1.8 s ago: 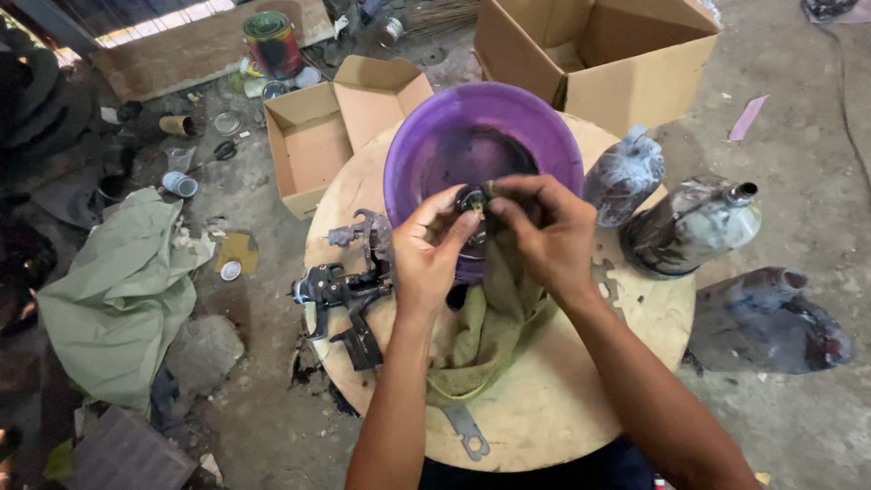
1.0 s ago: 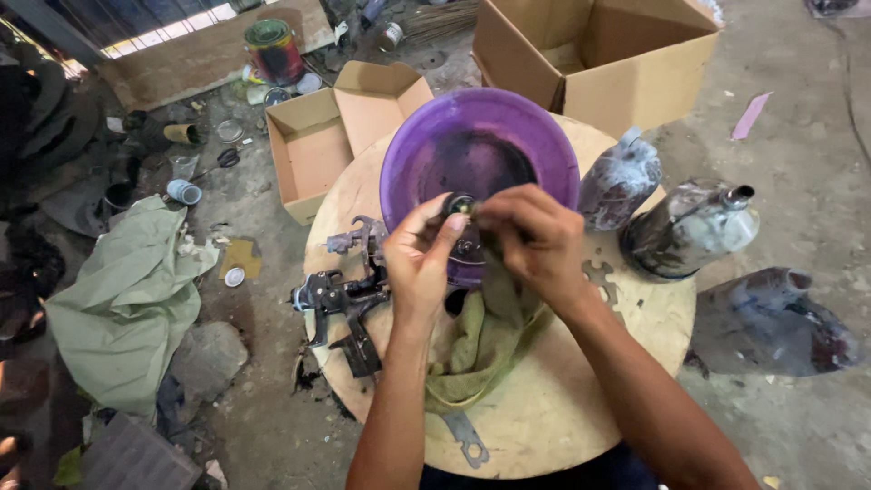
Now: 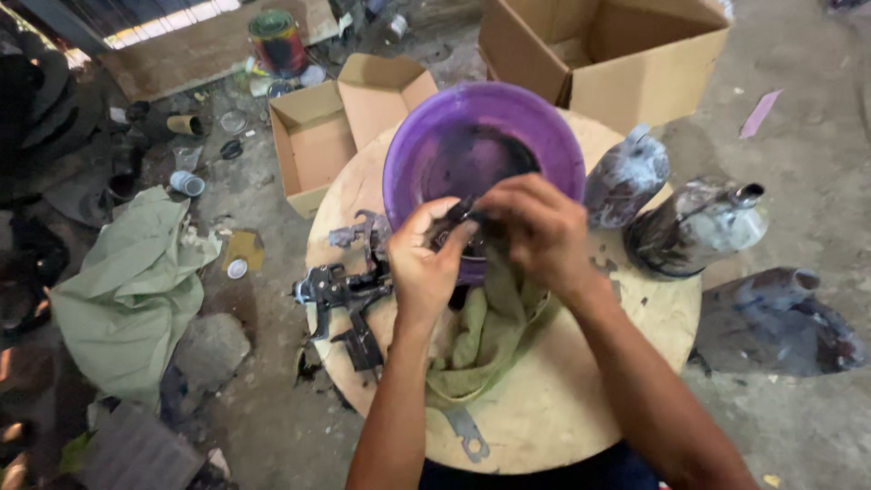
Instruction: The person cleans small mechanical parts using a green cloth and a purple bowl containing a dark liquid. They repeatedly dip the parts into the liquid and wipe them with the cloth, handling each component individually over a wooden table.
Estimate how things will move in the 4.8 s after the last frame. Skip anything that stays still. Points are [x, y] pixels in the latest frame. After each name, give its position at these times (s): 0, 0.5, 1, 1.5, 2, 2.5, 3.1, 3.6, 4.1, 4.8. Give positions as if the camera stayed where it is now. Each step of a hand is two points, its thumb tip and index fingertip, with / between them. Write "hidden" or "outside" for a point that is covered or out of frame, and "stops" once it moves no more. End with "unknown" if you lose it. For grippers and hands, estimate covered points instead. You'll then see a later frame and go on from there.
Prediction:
left hand: [474, 223]/[464, 202] [475, 225]/[465, 204] [464, 222]/[440, 183] [454, 212]/[455, 182] [464, 215]/[469, 196] [478, 222]/[470, 188] [483, 228]/[468, 194] [474, 218]/[457, 191] [480, 223]/[466, 198] [446, 212]/[445, 188]
right hand: [508, 209]/[486, 200] [509, 212]/[487, 200] [497, 198]/[495, 188] [494, 202]/[491, 191] [491, 209]/[491, 178] [491, 203]/[489, 194] [493, 193]/[488, 192] [485, 210]/[487, 200] [488, 201]/[486, 200] [528, 180]/[543, 172]

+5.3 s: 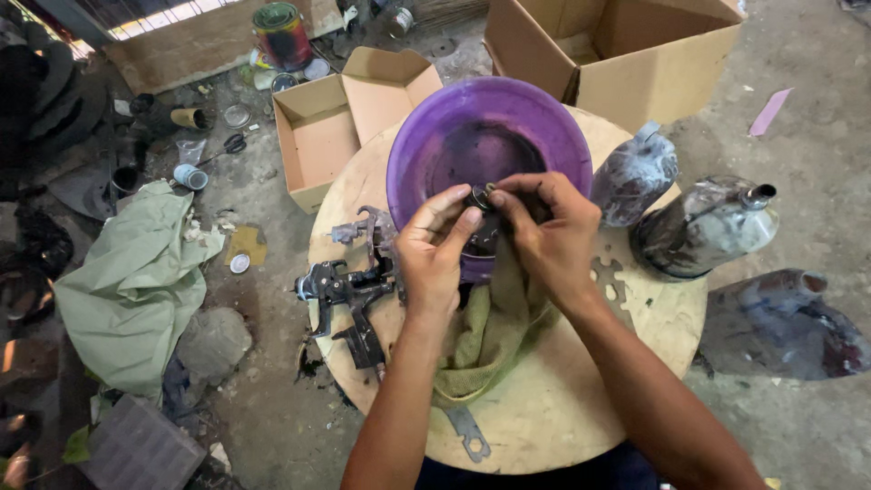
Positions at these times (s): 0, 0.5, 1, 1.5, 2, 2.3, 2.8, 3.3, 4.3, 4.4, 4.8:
small black round spray gun air cap: [480, 199] [451, 189] [448, 190] [478, 184] [476, 199] [472, 200] [466, 196] [471, 200] [455, 195] stops
left hand: [475, 214]/[465, 188] [449, 207]/[434, 180] [446, 204]/[429, 175] [479, 206]/[461, 163] [486, 217]/[471, 181] [480, 215]/[465, 182] [470, 215]/[454, 180] [474, 215]/[465, 184] [457, 204]/[442, 179] stops
right hand: [499, 193]/[505, 182] [481, 235]/[489, 229] [494, 236]/[499, 225] [507, 189]/[507, 170] [495, 204]/[498, 188] [498, 205]/[501, 193] [507, 202]/[504, 191] [499, 213]/[500, 201] [495, 211]/[487, 184] [497, 213]/[484, 182] [500, 233]/[495, 219]

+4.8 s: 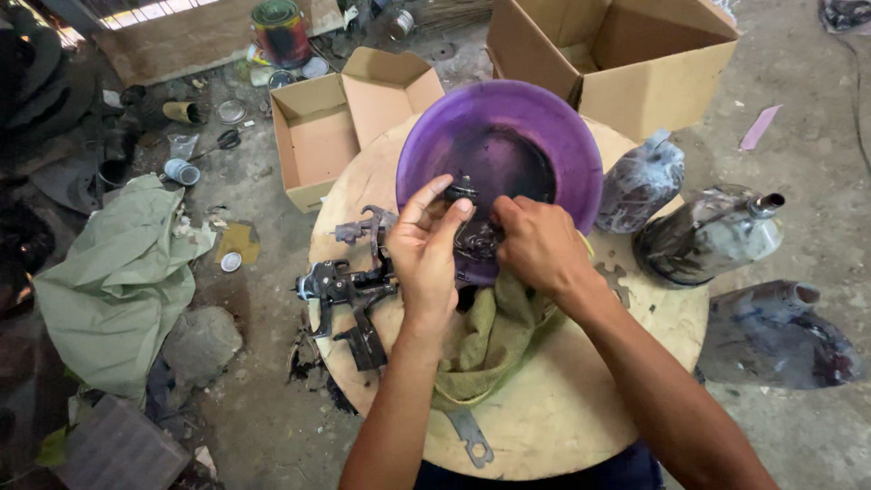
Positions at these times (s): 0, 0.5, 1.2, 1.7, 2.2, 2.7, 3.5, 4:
small black round spray gun air cap: [461, 193] [461, 196] [462, 194] [463, 193] [478, 198] [485, 204] [485, 210] [485, 224]
olive green wiping cloth: [495, 335] [496, 334] [496, 340] [497, 339] [503, 311] [513, 316] [507, 314] [509, 322]
left hand: [466, 204]/[450, 176] [466, 206]/[450, 179] [467, 206]/[449, 177] [466, 204]/[451, 178] [482, 214]/[468, 183] [478, 220]/[471, 189] [487, 228]/[475, 191] [505, 241]/[487, 196]
right hand: [506, 234]/[502, 220] [493, 212]/[496, 212] [496, 240]/[501, 232] [495, 241]/[494, 225] [507, 203]/[507, 184] [529, 197]/[527, 185] [532, 212]/[527, 195] [527, 219]/[512, 207]

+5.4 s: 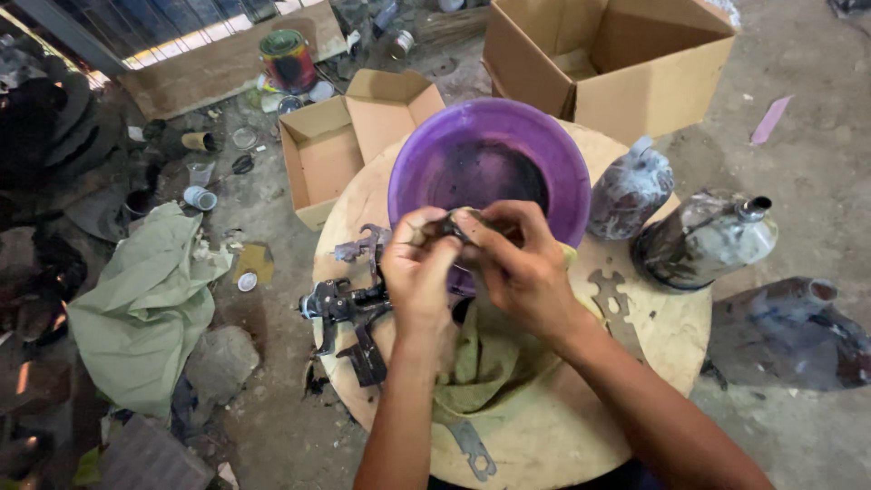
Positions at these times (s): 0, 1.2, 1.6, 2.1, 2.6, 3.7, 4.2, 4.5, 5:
small black round spray gun air cap: [455, 226] [462, 219] [469, 223] [465, 223] [451, 216] [474, 224] [453, 223] [472, 222] [472, 218]
olive green wiping cloth: [495, 350] [495, 340] [499, 341] [496, 332] [495, 352] [488, 339] [487, 349] [490, 331] [494, 326]
left hand: [453, 237]/[443, 216] [454, 235]/[447, 205] [456, 232]/[464, 196] [467, 236]/[463, 196] [445, 229]/[445, 200] [475, 241]/[468, 210] [448, 222]/[451, 205] [475, 232]/[468, 205] [475, 227]/[468, 202]
right hand: [477, 247]/[464, 222] [493, 233]/[483, 228] [491, 230]/[492, 213] [509, 219]/[517, 203] [465, 251]/[458, 226] [489, 226]/[487, 218] [469, 240]/[468, 226] [491, 222]/[485, 218] [487, 219]/[483, 214]

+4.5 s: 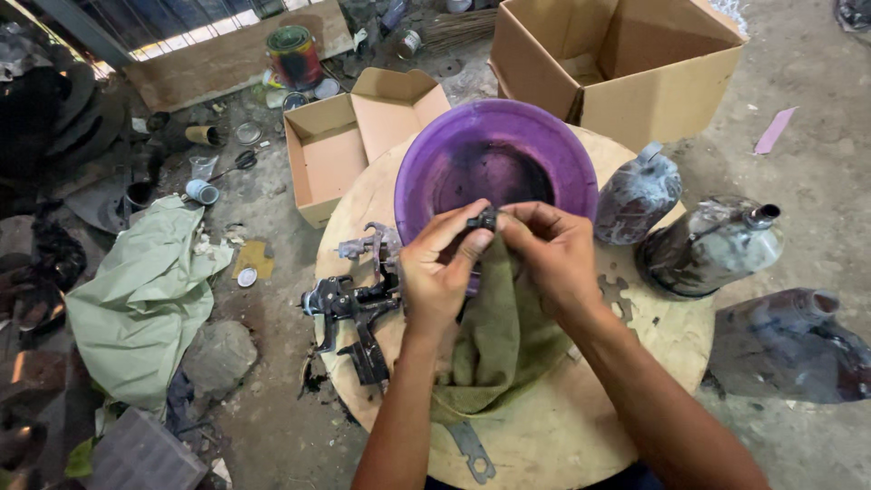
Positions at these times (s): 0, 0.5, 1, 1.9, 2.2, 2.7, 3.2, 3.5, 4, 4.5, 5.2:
small black round spray gun air cap: [483, 219] [482, 216] [478, 214] [483, 216] [474, 216] [476, 211] [479, 215] [470, 218] [461, 213] [460, 215] [471, 222]
olive green wiping cloth: [498, 329] [501, 325] [502, 325] [502, 324] [500, 336] [500, 323] [502, 325] [502, 338] [509, 318] [515, 310] [509, 314]
left hand: [486, 230]/[480, 202] [485, 225]/[479, 199] [480, 222]/[476, 197] [485, 226]/[479, 200] [477, 222]/[475, 199] [477, 219]/[475, 197] [480, 225]/[478, 202] [472, 220]/[472, 200] [441, 211]/[458, 191] [431, 211]/[458, 188] [462, 223]/[467, 202]
right hand: [501, 220]/[495, 217] [497, 217]/[493, 212] [495, 218]/[493, 212] [502, 219]/[493, 216] [498, 231]/[500, 221] [490, 224]/[494, 217] [492, 221]/[496, 214] [500, 230]/[490, 227] [516, 219]/[513, 209] [526, 209]/[527, 188] [529, 210]/[515, 204]

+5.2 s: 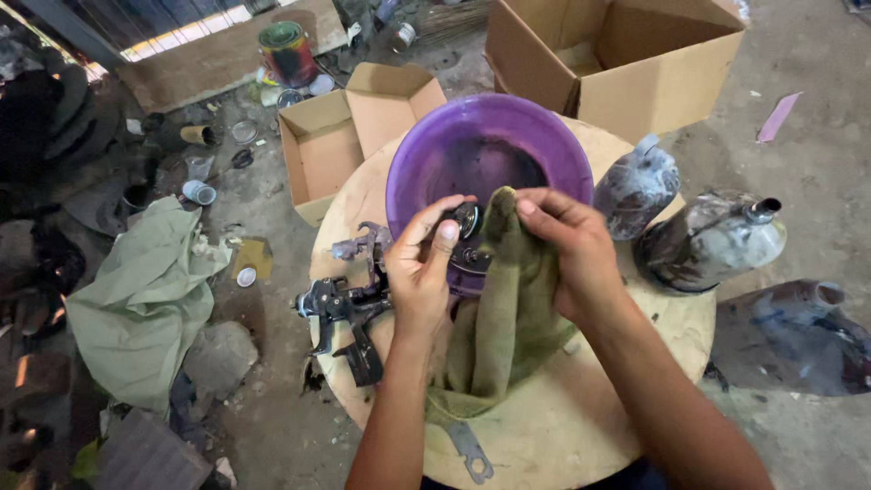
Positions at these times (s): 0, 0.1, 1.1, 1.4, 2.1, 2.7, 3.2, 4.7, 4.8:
small black round spray gun air cap: [464, 219] [466, 217] [486, 223] [483, 227] [435, 216] [438, 211] [467, 218] [458, 221] [459, 216]
olive green wiping cloth: [504, 313] [492, 331] [503, 324] [503, 317] [492, 347] [494, 345] [488, 343] [488, 353] [488, 353]
left hand: [455, 221]/[460, 199] [458, 220]/[463, 198] [495, 254]/[481, 201] [481, 239]/[474, 216] [444, 226]/[436, 210] [437, 224]/[437, 206] [463, 230]/[462, 216] [450, 223]/[458, 218] [446, 222]/[455, 215]
right hand: [523, 206]/[509, 200] [495, 225]/[493, 213] [508, 215]/[507, 199] [515, 198]/[510, 187] [480, 241]/[475, 225] [482, 236]/[477, 214] [481, 226]/[485, 208] [467, 231]/[472, 218] [464, 243]/[467, 228]

